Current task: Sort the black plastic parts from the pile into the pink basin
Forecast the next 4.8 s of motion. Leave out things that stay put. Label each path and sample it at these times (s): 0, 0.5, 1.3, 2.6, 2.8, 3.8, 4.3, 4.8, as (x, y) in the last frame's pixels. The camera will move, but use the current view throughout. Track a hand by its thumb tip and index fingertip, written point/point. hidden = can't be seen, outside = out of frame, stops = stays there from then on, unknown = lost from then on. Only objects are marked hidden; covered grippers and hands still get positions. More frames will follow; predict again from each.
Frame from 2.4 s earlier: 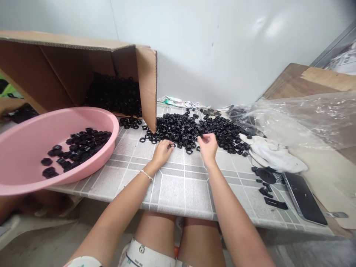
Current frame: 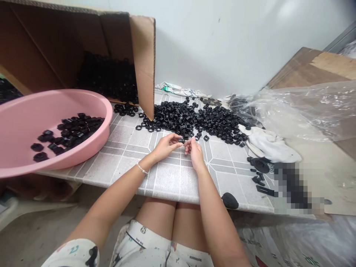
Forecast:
black plastic ring: (181, 141) (178, 137) (182, 141) (184, 139) (179, 136) (95, 105) hidden hidden
left hand: (182, 144)/(182, 140) (179, 140)/(175, 136) (184, 142)/(182, 145) (185, 142)/(184, 138) (181, 140)/(182, 134) (98, 106)/(108, 102) (137, 117)/(141, 118) (152, 132)/(152, 131)
right hand: (193, 136)/(185, 146) (191, 137)/(182, 139) (183, 142)/(184, 143) (196, 135)/(189, 145) (198, 134)/(190, 144) (198, 133)/(184, 144) (199, 135)/(193, 141) unknown

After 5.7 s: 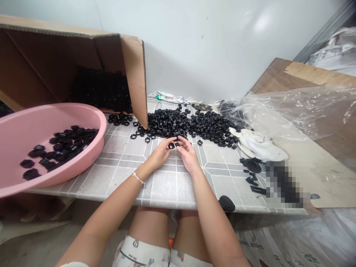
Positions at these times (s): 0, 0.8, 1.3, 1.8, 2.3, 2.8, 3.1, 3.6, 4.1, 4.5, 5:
black plastic ring: (171, 146) (173, 148) (173, 149) (175, 145) (171, 142) (171, 143) (175, 147) (175, 150) (176, 149) (178, 146) (116, 119)
left hand: (172, 150)/(176, 139) (175, 152)/(173, 147) (177, 152)/(172, 150) (177, 150)/(172, 145) (174, 146)/(168, 143) (174, 146)/(167, 143) (175, 146)/(172, 148) (176, 148)/(175, 152) (177, 152)/(176, 148) (177, 149)/(177, 144) (119, 123)/(124, 119)
right hand: (178, 147)/(179, 140) (175, 149)/(175, 147) (175, 149)/(176, 149) (185, 141)/(178, 147) (186, 141)/(180, 148) (183, 142)/(177, 148) (179, 145)/(178, 150) (176, 148)/(180, 156) (177, 148)/(182, 155) (184, 141)/(180, 152) (183, 142)/(175, 155)

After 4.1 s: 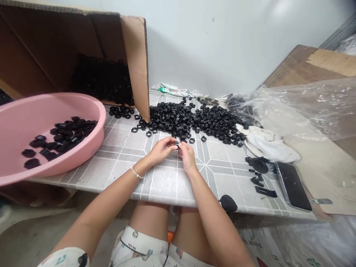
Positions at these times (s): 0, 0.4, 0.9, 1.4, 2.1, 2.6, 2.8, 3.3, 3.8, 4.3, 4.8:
black plastic ring: (177, 144) (180, 141) (115, 110) (98, 113) hidden hidden hidden hidden hidden hidden hidden
black plastic ring: (149, 133) (149, 133) (149, 133) (149, 133) (151, 134) (167, 143) (170, 145) (173, 144) (175, 142) (176, 144) (177, 141)
small black plastic insert: hidden hidden hidden hidden hidden (200, 130) (196, 129) (175, 143) hidden hidden hidden
left hand: (179, 147)/(178, 143) (178, 144)/(179, 139) (118, 114)/(123, 110) (99, 113)/(106, 110) (154, 138)/(155, 133) (170, 147)/(175, 143) (172, 149)/(176, 145) (175, 150)/(178, 141) (176, 146)/(176, 140) (177, 148)/(175, 144) (179, 142)/(175, 140)
right hand: (179, 143)/(183, 150) (186, 136)/(182, 148) (185, 137)/(176, 150) (183, 137)/(174, 151) (198, 139)/(197, 141) (198, 132)/(198, 130) (195, 132)/(195, 128) (176, 145)/(176, 141) (178, 144)/(177, 140) (177, 144)/(177, 142) (185, 138)/(179, 142)

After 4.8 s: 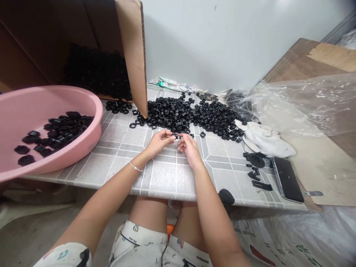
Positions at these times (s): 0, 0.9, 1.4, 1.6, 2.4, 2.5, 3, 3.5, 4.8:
left hand: (177, 138)/(173, 136) (178, 139)/(178, 138) (177, 138)/(173, 134) (176, 137)/(172, 134) (176, 139)/(172, 134) (177, 138)/(171, 134) (177, 139)/(176, 143) (178, 145)/(178, 141) (178, 136)/(172, 134)
right hand: (184, 134)/(178, 138) (179, 137)/(177, 135) (186, 133)/(180, 134) (190, 131)/(181, 135) (188, 131)/(180, 138) (188, 132)/(181, 136) (177, 141)/(175, 141) (181, 137)/(178, 146) (205, 131)/(190, 140)

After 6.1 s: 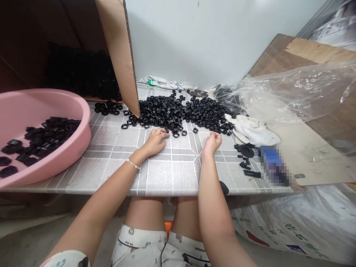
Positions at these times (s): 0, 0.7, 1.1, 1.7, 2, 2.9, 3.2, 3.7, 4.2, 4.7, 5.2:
black plastic ring: (166, 131) (170, 142) (159, 135) (163, 141) (164, 138) (167, 140) (169, 135) (169, 136) (170, 137) (170, 138) (165, 132)
small black plastic insert: hidden (201, 126) (185, 127) (175, 134) (167, 137) hidden hidden hidden hidden hidden hidden
left hand: (163, 142)/(170, 137) (171, 140)/(169, 138) (167, 131)/(162, 134) (168, 145)/(166, 136) (169, 142)/(166, 137) (170, 144)/(166, 140) (173, 138)/(167, 135) (172, 138)/(170, 138) (170, 137)/(169, 138) (171, 142)/(171, 138) (167, 134)/(163, 131)
right hand: (211, 134)/(208, 131) (200, 128)/(199, 125) (184, 129)/(186, 125) (172, 135)/(177, 131) (169, 137)/(169, 134) (169, 139)/(171, 140) (183, 127)/(179, 139) (170, 137)/(172, 135) (173, 138)/(172, 133) (172, 134)/(174, 143) (177, 130)/(170, 131)

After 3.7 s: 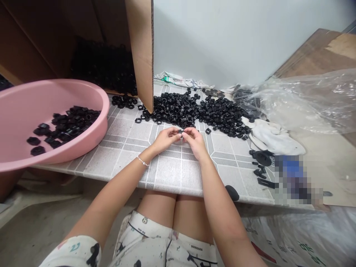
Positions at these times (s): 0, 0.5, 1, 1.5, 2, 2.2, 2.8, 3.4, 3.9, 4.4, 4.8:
left hand: (184, 135)/(181, 134) (182, 133)/(180, 135) (182, 139)/(182, 135) (179, 130)/(176, 127) (181, 131)/(177, 127) (181, 131)/(177, 128) (182, 131)/(178, 130) (185, 137)/(184, 133) (186, 134)/(184, 135) (187, 134)/(184, 132) (184, 136)/(182, 133)
right hand: (183, 133)/(184, 132) (185, 135)/(184, 130) (184, 131)/(185, 140) (190, 127)/(183, 128) (195, 125)/(186, 132) (195, 125)/(186, 132) (187, 128)/(185, 132) (186, 128)/(186, 137) (186, 130)/(189, 140) (187, 128)/(186, 138) (190, 125)/(185, 136)

